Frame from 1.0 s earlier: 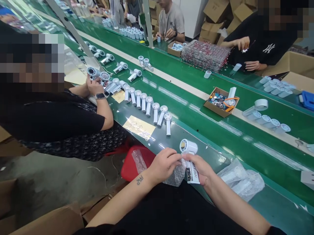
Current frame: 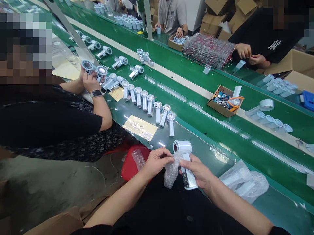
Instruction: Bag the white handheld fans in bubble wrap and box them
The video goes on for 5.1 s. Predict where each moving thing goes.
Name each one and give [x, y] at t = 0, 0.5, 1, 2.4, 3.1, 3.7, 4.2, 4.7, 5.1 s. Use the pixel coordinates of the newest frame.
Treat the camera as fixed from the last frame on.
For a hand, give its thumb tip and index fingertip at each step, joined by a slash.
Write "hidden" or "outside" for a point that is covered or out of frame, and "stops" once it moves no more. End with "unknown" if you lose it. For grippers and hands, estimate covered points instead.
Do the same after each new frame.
white handheld fan: [185, 163] [189, 163] [196, 163] [217, 157] [206, 168] [201, 171] [206, 166] [201, 169] [200, 166]
bubble wrap bag: [172, 171] [176, 171] [180, 175] [203, 155] [195, 186] [192, 188] [189, 175] [184, 177] [181, 169]
left hand: [175, 160]/[172, 160] [172, 160]/[168, 160] [183, 168]/[179, 164] [191, 190]/[199, 194] [199, 186]/[191, 172] [188, 189]/[194, 195] [108, 174]/[100, 176] [77, 199]/[75, 200] [116, 158]/[117, 160]
right hand: [177, 161]/[178, 156] [181, 166]/[181, 156] [184, 167]/[186, 157] [208, 157]/[208, 154] [199, 179]/[195, 168] [189, 176]/[190, 166] [197, 168]/[198, 161] [190, 171]/[194, 165] [189, 174]/[192, 163]

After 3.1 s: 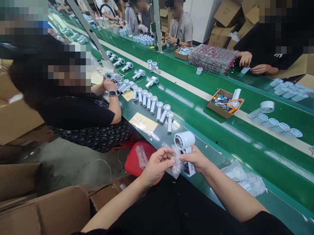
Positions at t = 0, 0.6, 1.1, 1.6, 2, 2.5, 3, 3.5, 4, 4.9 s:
white handheld fan: [186, 151] [185, 157] [193, 156] [189, 159] [186, 154] [199, 149] [202, 177] [206, 177] [215, 183] [220, 178]
bubble wrap bag: [174, 163] [173, 167] [177, 163] [173, 165] [170, 156] [177, 146] [186, 137] [192, 141] [213, 142] [214, 147]
left hand: [175, 162]/[173, 153] [168, 164]/[172, 170] [112, 152]/[106, 154] [88, 173]/[87, 174] [119, 143]/[121, 146] [184, 153]/[181, 148] [192, 152]/[194, 155] [199, 157]/[200, 160] [210, 163]/[210, 166] [217, 172]/[214, 160]
right hand: [178, 157]/[178, 152] [173, 159]/[177, 153] [184, 156]/[188, 153] [178, 159]/[184, 156] [176, 160]/[181, 153] [184, 152]/[188, 149] [204, 177]/[198, 157] [202, 172]/[202, 161] [211, 175]/[209, 165] [222, 168]/[220, 172]

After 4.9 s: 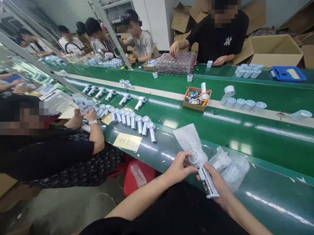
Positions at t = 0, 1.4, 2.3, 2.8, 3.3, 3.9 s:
white handheld fan: [203, 172] [191, 166] stops
bubble wrap bag: [190, 144] [188, 166] stops
white handheld fan: [152, 131] [152, 131] [152, 131] [146, 179] [168, 194] [175, 197]
bubble wrap bag: [138, 175] [138, 175] [131, 180] [130, 172] [141, 174] [148, 170]
left hand: [196, 169]/[192, 157] [209, 204]/[214, 208] [129, 177]/[128, 177] [128, 186]/[126, 174] [140, 182]/[140, 177] [155, 180]/[158, 179]
right hand: [201, 162]/[202, 166] [199, 165]/[199, 174] [148, 138]/[157, 125] [136, 182]/[142, 162] [161, 200]/[158, 182] [169, 200]/[167, 183]

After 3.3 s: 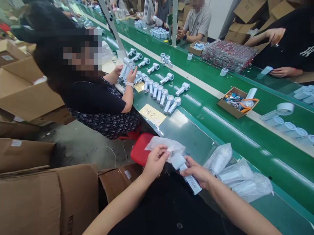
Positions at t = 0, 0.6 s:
white handheld fan: [186, 173] [194, 179]
bubble wrap bag: [166, 146] [176, 147]
left hand: [168, 152]/[166, 147] [183, 156]/[183, 156]
right hand: [183, 174]/[179, 160] [194, 178]/[188, 164]

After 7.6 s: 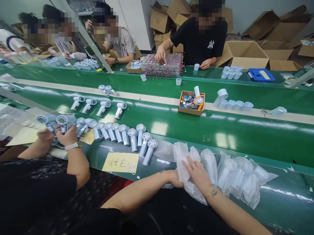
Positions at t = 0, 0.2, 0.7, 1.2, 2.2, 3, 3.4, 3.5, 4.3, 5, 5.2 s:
bunch of bubble wrap bags: [186, 168] [178, 163] [203, 158] stops
white handheld fan: [150, 151] [150, 151] [151, 148] [186, 163] [204, 174] [255, 191] [290, 197] [282, 192] [294, 198] stops
bubble wrap bag: hidden hidden [163, 171] [162, 173] [194, 160] [249, 178] [292, 195] [285, 190] outside stops
white handheld fan: [144, 144] [144, 144] [144, 144] [144, 144] [144, 144] [144, 144] [147, 141] [148, 140] [227, 172] [232, 176] [233, 176]
bubble wrap bag: hidden hidden hidden hidden hidden hidden hidden hidden [199, 163] [193, 153] [189, 154]
right hand: [194, 170]/[184, 161] [195, 166]/[186, 158] [196, 169]/[187, 161] [186, 161]/[182, 158] [202, 164]/[204, 166] [266, 193]/[266, 188] [287, 196]/[285, 197] [271, 192]/[269, 191] [228, 169]/[219, 165] [232, 170]/[225, 168] [232, 170]/[226, 169]

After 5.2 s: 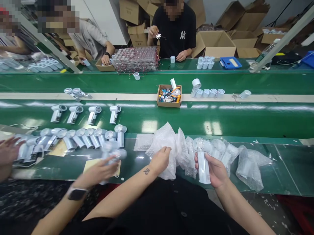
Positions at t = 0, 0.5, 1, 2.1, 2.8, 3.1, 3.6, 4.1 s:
white handheld fan: [203, 160] [187, 165] [185, 172] [211, 176] [244, 151] [244, 147] [238, 149] [238, 149]
bubble wrap bag: [163, 148] [164, 155] [166, 157] [201, 157] [244, 150] [244, 145] [238, 147] [238, 147]
white handheld fan: hidden [143, 163] [143, 163] [143, 163] [144, 166] [141, 162] [185, 159] [181, 176]
bubble wrap bag: hidden hidden hidden hidden [161, 158] [161, 158] [163, 156] [159, 165]
left hand: [170, 155]/[173, 154] [163, 151]/[167, 151] [169, 145]/[170, 147] [209, 177]/[208, 185] [148, 167]/[142, 170] [145, 164]/[143, 168] [155, 165]/[159, 162] [166, 154]/[166, 159]
right hand: [203, 155]/[200, 154] [186, 164]/[181, 157] [191, 174]/[176, 154] [236, 166]/[224, 174] [234, 153]/[244, 154] [233, 149]/[246, 146] [183, 157]/[180, 153] [179, 176]/[172, 164]

